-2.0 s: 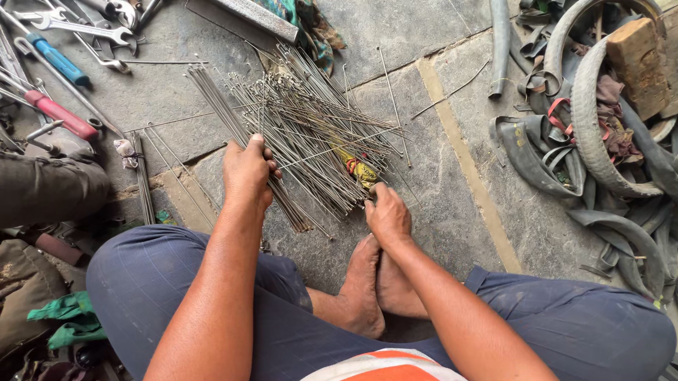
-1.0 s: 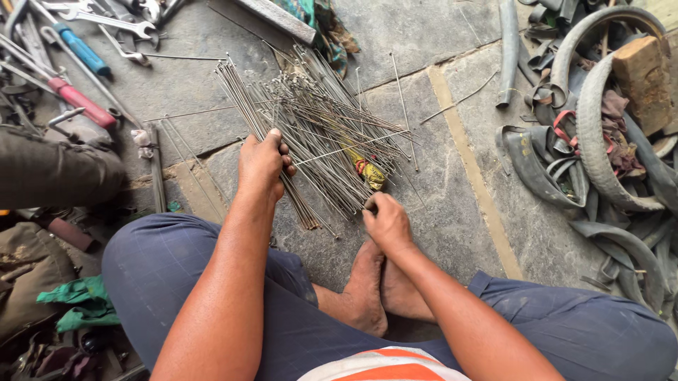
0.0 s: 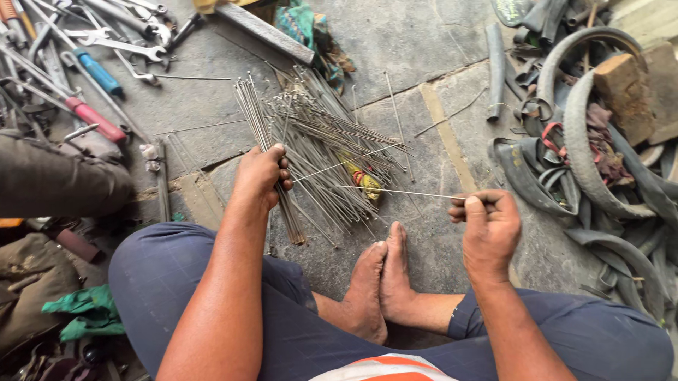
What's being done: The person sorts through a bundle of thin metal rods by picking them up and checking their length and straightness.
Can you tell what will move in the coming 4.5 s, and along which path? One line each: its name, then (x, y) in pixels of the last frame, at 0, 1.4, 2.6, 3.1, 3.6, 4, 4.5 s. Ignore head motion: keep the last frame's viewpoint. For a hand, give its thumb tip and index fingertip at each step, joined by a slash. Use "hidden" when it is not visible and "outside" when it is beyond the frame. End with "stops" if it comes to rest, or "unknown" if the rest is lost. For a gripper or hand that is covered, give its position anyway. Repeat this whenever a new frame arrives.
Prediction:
bundle of metal spokes: (270, 161) (290, 166) (372, 156) (496, 231) (511, 196) (460, 192) (469, 187)
single metal spoke: (408, 193) (411, 196) (343, 167) hidden hidden hidden hidden
left hand: (282, 145)/(280, 152) (303, 151)/(302, 158) (367, 182)/(363, 170) (456, 224)/(463, 220) (446, 236)/(433, 222) (458, 268)/(437, 245) (316, 202)/(300, 191)
right hand: (472, 196)/(472, 197) (440, 181)/(442, 174) (373, 178)/(390, 149) (460, 212)/(455, 221) (510, 165)/(499, 176) (448, 199)/(455, 197) (455, 195)/(479, 178)

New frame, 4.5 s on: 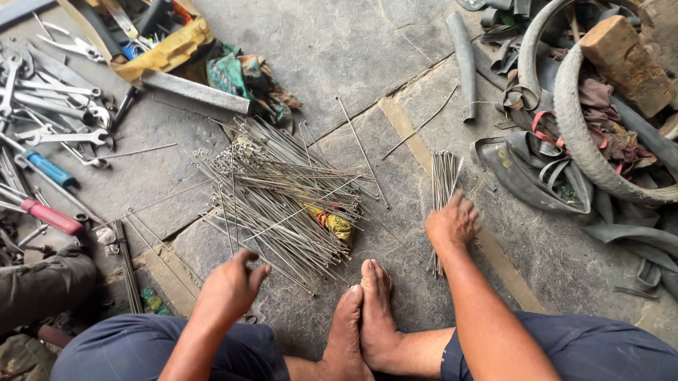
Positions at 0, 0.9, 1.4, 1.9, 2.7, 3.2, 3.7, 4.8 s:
bundle of metal spokes: (443, 206) (401, 228) stops
single metal spoke: (362, 151) (301, 162) (181, 250) (167, 264) hidden hidden hidden hidden
left hand: (273, 266)/(258, 254) (280, 238)/(272, 220) (222, 258)/(223, 256) (159, 262)/(159, 266) (247, 254)/(250, 261) (259, 241)/(261, 246) (257, 230)/(257, 227) (255, 213)/(244, 197)
right hand: (435, 213)/(457, 190) (320, 247)/(319, 237) (292, 272)/(288, 260) (310, 291)/(314, 284) (290, 302)/(294, 292) (316, 283)/(302, 274) (333, 281)/(341, 273) (372, 227)/(380, 229)

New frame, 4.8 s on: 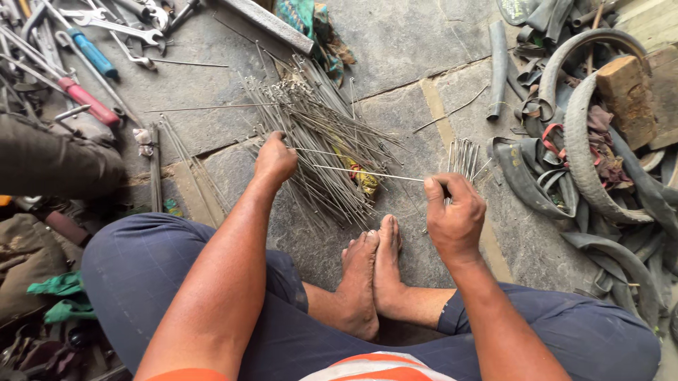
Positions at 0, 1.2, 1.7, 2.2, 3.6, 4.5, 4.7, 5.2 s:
single metal spoke: (381, 175) (367, 141) (208, 174) hidden hidden hidden hidden hidden
single metal spoke: hidden hidden hidden (379, 119) (480, 188) (346, 163) (354, 163) (356, 155)
left hand: (290, 151)/(281, 134) (330, 151)/(345, 135) (237, 184)/(235, 186) (241, 183)/(245, 185) (403, 222)/(405, 219) (351, 164)/(355, 160) (354, 165)/(357, 161) (355, 158)/(368, 150)
right hand: (428, 178)/(433, 182) (404, 136)/(398, 136) (314, 167)/(322, 162) (383, 105)/(385, 105) (548, 193)/(558, 192) (394, 238)/(386, 245) (395, 240)/(383, 247) (392, 241)/(378, 250)

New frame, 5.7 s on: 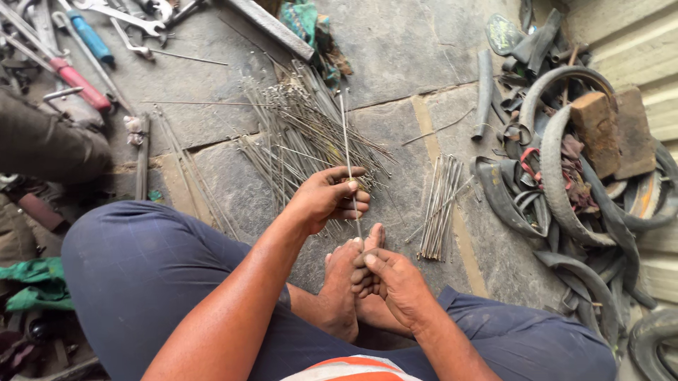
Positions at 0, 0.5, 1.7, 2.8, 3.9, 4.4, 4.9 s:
single metal spoke: (352, 175) (360, 195) (361, 199) (359, 213) (352, 230) stops
single metal spoke: hidden hidden (363, 202) (361, 217) (353, 231) stops
left hand: (353, 182)/(362, 171) (363, 208)/(367, 203) (364, 206)/(372, 194) (358, 177)/(367, 165) (351, 181)/(357, 170) stops
right hand: (370, 256)/(356, 263) (426, 229)/(428, 235) (366, 249)/(358, 244) (361, 271)/(356, 270) (355, 277)/(343, 272) stops

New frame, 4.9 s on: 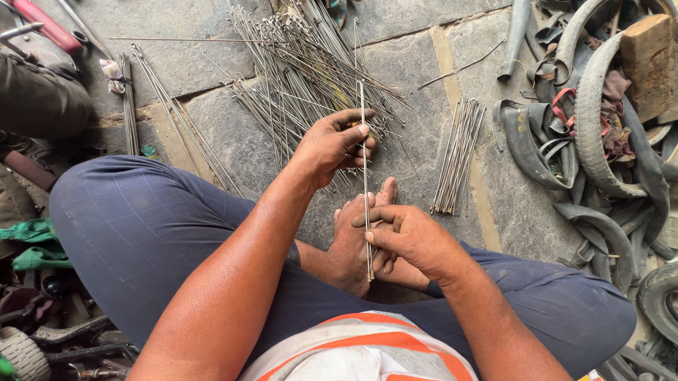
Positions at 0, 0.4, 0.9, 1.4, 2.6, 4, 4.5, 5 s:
single metal spoke: (364, 180) (366, 172) (359, 145) (363, 145) (374, 170) (379, 171) hidden hidden
single metal spoke: (367, 182) (368, 173) (362, 145) (367, 145) (379, 170) (380, 174) (476, 143) hidden
left hand: (366, 126)/(373, 113) (366, 119)/(373, 104) (341, 92)/(345, 75) (345, 87)/(349, 71) (363, 137)/(365, 142) (383, 128)/(391, 111) (373, 145)/(375, 139) (327, 121)/(330, 116)
right hand: (369, 235)/(356, 227) (372, 231)/(358, 228) (406, 239)/(399, 247) (404, 251)/(410, 251) (415, 218)/(407, 196) (378, 210)/(375, 208) (461, 170)/(462, 168) (465, 180)/(470, 177)

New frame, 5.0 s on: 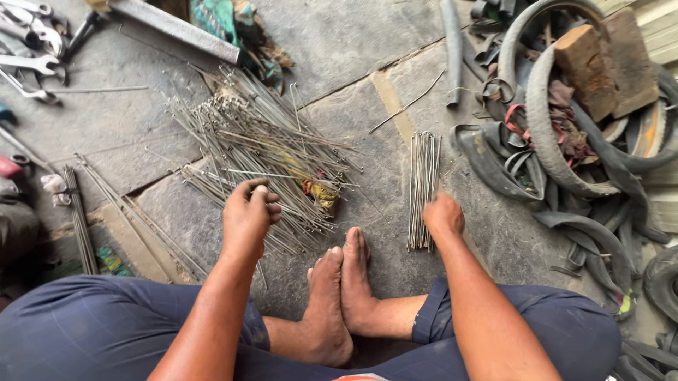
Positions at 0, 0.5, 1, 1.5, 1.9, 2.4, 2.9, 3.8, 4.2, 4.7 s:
large pile of metal spokes: (260, 159) (260, 159) (260, 159) (243, 156) (241, 161) (250, 162) (247, 149) (240, 154) stops
left hand: (266, 191)/(270, 184) (221, 206)/(191, 202) (234, 209)/(210, 204) (236, 203)/(213, 195) (218, 186)/(196, 178) (153, 171)/(150, 178) (282, 187)/(273, 189) (199, 195)/(200, 197) (210, 195)/(206, 191) (225, 193)/(216, 195)
right hand: (426, 205)/(431, 200) (354, 198)/(355, 193) (298, 149)/(302, 129) (258, 163)/(265, 142) (254, 161)/(263, 144) (260, 163)/(266, 141) (256, 158)/(269, 155) (226, 218)/(231, 193) (238, 200)/(241, 187) (239, 193)/(244, 177)

